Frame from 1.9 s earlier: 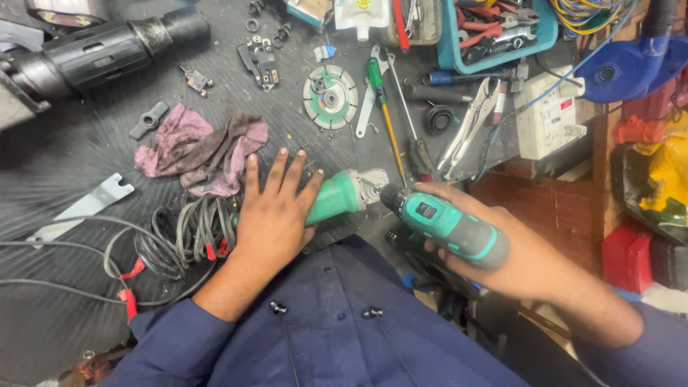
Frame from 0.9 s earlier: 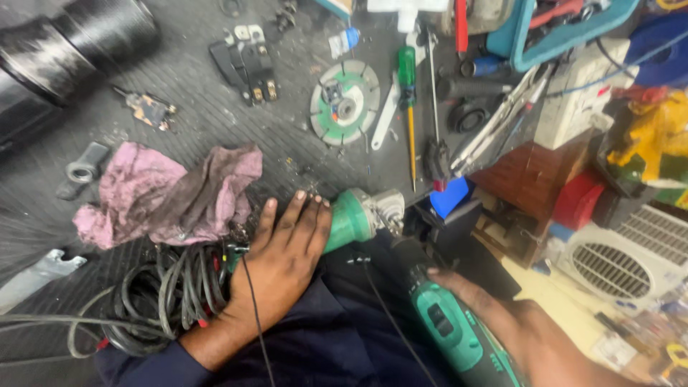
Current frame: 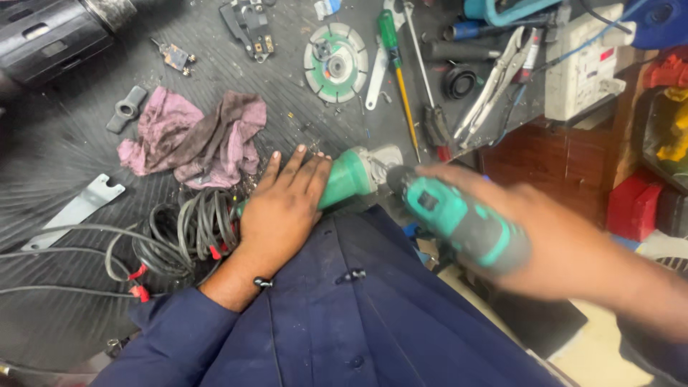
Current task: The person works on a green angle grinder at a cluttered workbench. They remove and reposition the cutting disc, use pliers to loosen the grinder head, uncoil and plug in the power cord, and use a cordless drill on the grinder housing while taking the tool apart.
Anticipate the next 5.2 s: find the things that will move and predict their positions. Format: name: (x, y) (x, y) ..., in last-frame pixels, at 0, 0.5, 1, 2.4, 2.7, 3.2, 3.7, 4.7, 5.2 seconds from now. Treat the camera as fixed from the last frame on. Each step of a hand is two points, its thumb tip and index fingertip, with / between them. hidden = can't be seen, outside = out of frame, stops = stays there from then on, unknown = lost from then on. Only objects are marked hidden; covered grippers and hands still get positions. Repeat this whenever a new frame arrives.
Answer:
green angle grinder: (328, 184) (313, 186) (306, 194) (310, 197) (307, 191) (306, 191) (320, 195) (319, 204) (322, 201)
teal cordless drill: (460, 218) (472, 206) (478, 210) (511, 259) (504, 257) (507, 254) (501, 247) (475, 263) (476, 264)
left hand: (318, 211)/(326, 158) (372, 170)/(376, 144) (375, 165)/(367, 154) (399, 188)/(407, 175) (401, 185)/(402, 176) (400, 187)/(398, 175) (382, 204)/(382, 151) (302, 226)/(305, 177) (304, 217)/(308, 173)
right hand: (453, 257)/(414, 170) (465, 233)/(427, 169) (457, 237)/(433, 201) (481, 275)/(487, 212) (475, 272)/(483, 209) (479, 273)/(481, 206) (483, 267)/(471, 197) (478, 287)/(460, 230) (483, 286)/(458, 225)

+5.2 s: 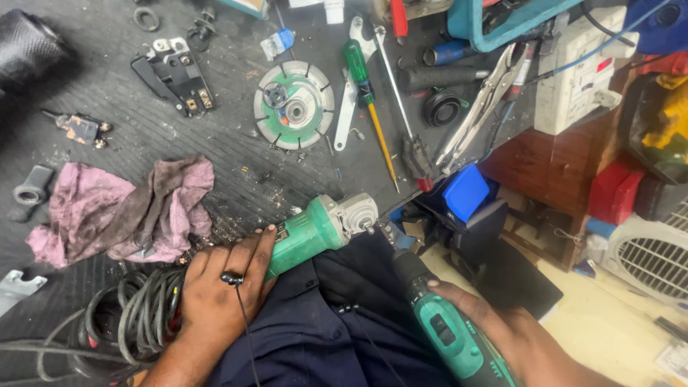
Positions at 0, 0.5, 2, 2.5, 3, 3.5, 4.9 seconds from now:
green angle grinder: (292, 241) (289, 233) (290, 264) (285, 239) (281, 245) (301, 280) (308, 283)
teal cordless drill: (454, 335) (469, 318) (522, 275) (430, 155) (430, 146) stops
metal gear cover with spindle: (359, 214) (358, 208) hidden (351, 203) (347, 204) (360, 195) (241, 252)
left hand: (270, 270)/(270, 227) (269, 273)/(270, 228) (384, 240)/(387, 239) (292, 189)/(279, 171) (345, 253)/(327, 226) (395, 281)/(364, 247) (267, 306)/(192, 274)
right hand: (461, 351)/(437, 280) (462, 349)/(440, 262) (516, 314)/(503, 269) (467, 174)/(436, 159) (365, 231)/(368, 229) (396, 222)/(389, 209) (332, 280)/(326, 281)

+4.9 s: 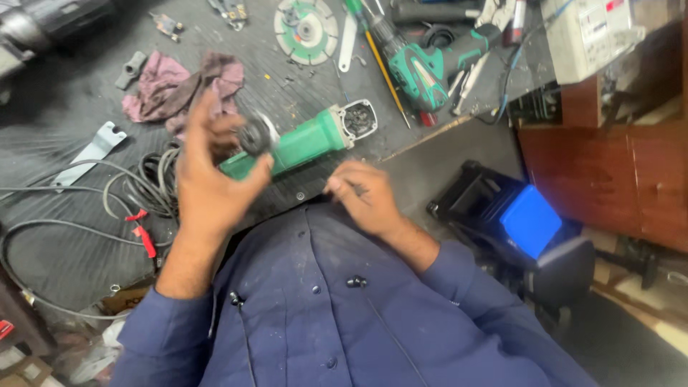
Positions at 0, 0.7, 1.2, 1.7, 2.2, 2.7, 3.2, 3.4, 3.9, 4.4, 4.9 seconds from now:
green angle grinder: (301, 143) (304, 142) (292, 147) (309, 155) (299, 154) (287, 161) (300, 158) (300, 158) (300, 158) (300, 158) (311, 146)
metal gear cover with spindle: (257, 135) (290, 108) stops
coiled grey power cord with red ends: (161, 181) (161, 181) (161, 181) (201, 190) (204, 183) (195, 182) (185, 190) (152, 211) (147, 193) (185, 185) (165, 191)
left hand: (267, 158)/(209, 92) (246, 190)/(245, 168) (239, 224)/(220, 198) (262, 242)/(245, 231) (247, 225)/(253, 191) (72, 264)/(46, 254) (135, 241)/(120, 240) (116, 284)/(91, 272) (289, 289)/(274, 199) (161, 87)/(135, 85) (330, 189)/(337, 171)
right hand: (334, 180)/(331, 189) (386, 156)/(390, 159) (280, 209)/(253, 152) (318, 179)/(288, 146) (307, 181)/(272, 151) (291, 190)/(271, 173) (305, 211)/(298, 209) (263, 246)/(256, 238) (459, 174)/(427, 169) unknown

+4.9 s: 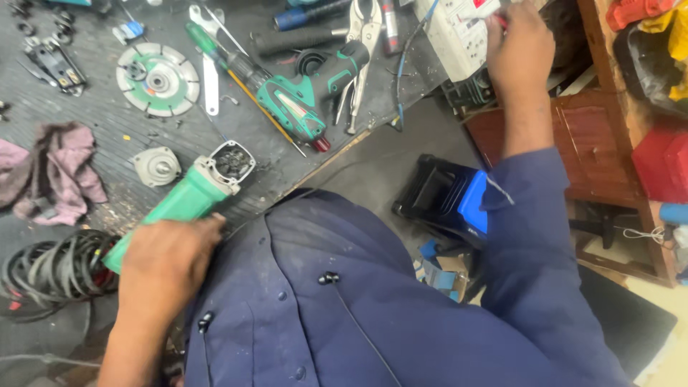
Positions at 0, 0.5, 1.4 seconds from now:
coiled grey power cord with red ends: (56, 271) (65, 269) (72, 268)
left hand: (217, 243)/(220, 223) (206, 217)/(142, 198) (204, 212)/(160, 207)
right hand: (493, 25)/(500, 24) (475, 0)/(485, 3) outside

